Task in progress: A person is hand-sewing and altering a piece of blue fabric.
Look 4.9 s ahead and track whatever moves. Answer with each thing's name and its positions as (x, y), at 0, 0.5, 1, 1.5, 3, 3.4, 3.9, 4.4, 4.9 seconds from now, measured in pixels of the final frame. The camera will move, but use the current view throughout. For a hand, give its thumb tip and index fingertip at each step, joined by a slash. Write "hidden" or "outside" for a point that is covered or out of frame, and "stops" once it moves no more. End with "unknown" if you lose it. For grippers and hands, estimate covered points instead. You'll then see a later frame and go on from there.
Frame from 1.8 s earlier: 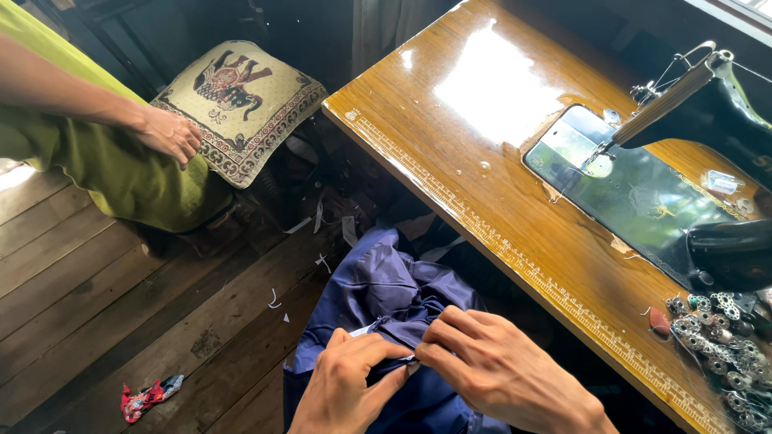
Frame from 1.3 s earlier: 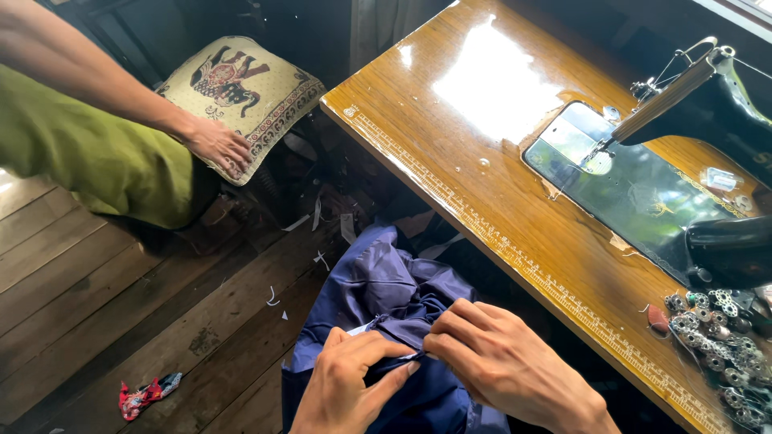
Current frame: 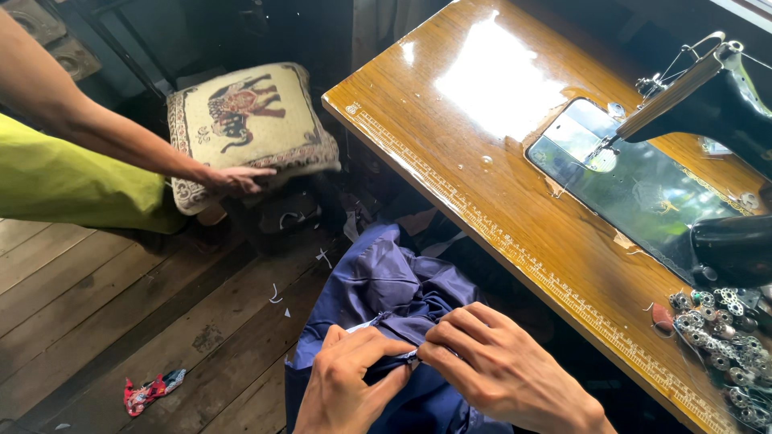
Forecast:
navy blue garment: (388, 329) (391, 330) (391, 329) (393, 326) (397, 326) (397, 327) (396, 327) (398, 327) (406, 327)
left hand: (408, 363)/(409, 353) (416, 369)/(407, 361) (419, 373)/(418, 363) (421, 372)/(421, 361) (424, 372)/(420, 365) (425, 375)/(421, 366) (422, 376)/(419, 367) (427, 374)/(422, 368) (438, 376)/(429, 368)
right hand: (432, 359)/(422, 350) (445, 339)/(443, 334) (446, 355)/(441, 349) (448, 351)/(439, 354) (446, 354)/(449, 353) (444, 358)/(443, 356) (449, 360)/(437, 356) (457, 358)/(444, 353) (456, 356)/(457, 352)

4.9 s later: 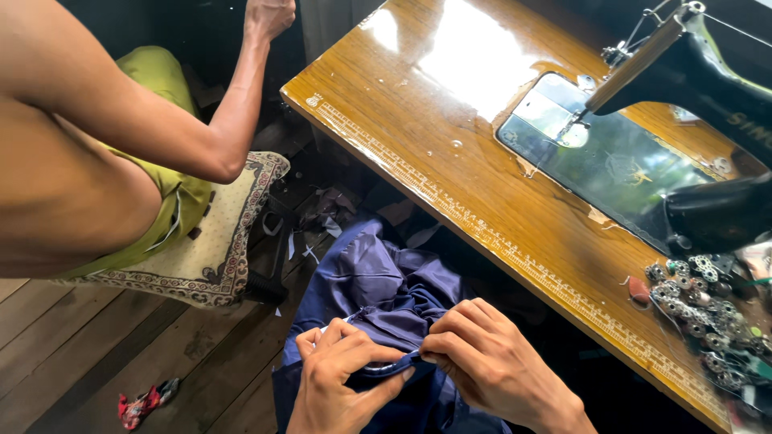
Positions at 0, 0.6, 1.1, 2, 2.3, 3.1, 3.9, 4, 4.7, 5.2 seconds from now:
navy blue garment: (375, 327) (423, 329) (434, 326) (430, 334) (427, 337) (418, 346) stops
left hand: (413, 373)/(402, 366) (436, 368)/(433, 359) (453, 369)/(453, 361) (449, 379)/(447, 368) (447, 380)/(447, 369) (436, 380)/(432, 372) (437, 382)/(436, 374) stops
right hand: (424, 354)/(426, 349) (473, 354)/(472, 354) (485, 355)/(485, 355) (483, 366)/(482, 363) (475, 368)/(475, 365) (461, 369)/(459, 361) (455, 369)/(458, 364) (453, 369)/(458, 365) (463, 370)/(453, 362) (459, 350)/(462, 349)

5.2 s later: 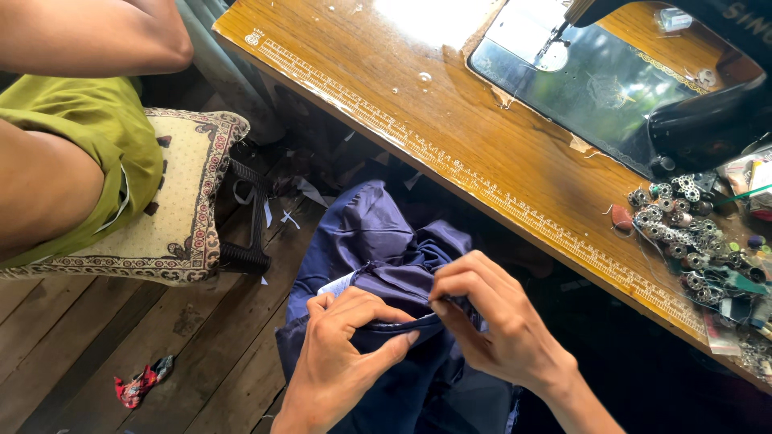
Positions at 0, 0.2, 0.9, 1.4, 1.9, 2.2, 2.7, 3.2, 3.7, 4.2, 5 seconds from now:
left hand: (416, 339)/(411, 330) (416, 340)/(404, 331) (420, 341)/(413, 328) (417, 335)/(411, 327) (415, 336)/(410, 325) (405, 331)/(406, 316) (399, 326)/(402, 316) (407, 324)/(405, 314) (406, 335)/(360, 269) (409, 336)/(367, 285) (412, 332)/(406, 321)
right hand: (431, 303)/(433, 301) (412, 297)/(413, 295) (424, 283)/(424, 279) (438, 317)/(441, 315) (431, 312)/(425, 314) (428, 304)/(423, 308) (421, 308)/(415, 308) (429, 307)/(423, 303) (416, 308)/(414, 308) (418, 300)/(413, 302) (423, 301)/(420, 303)

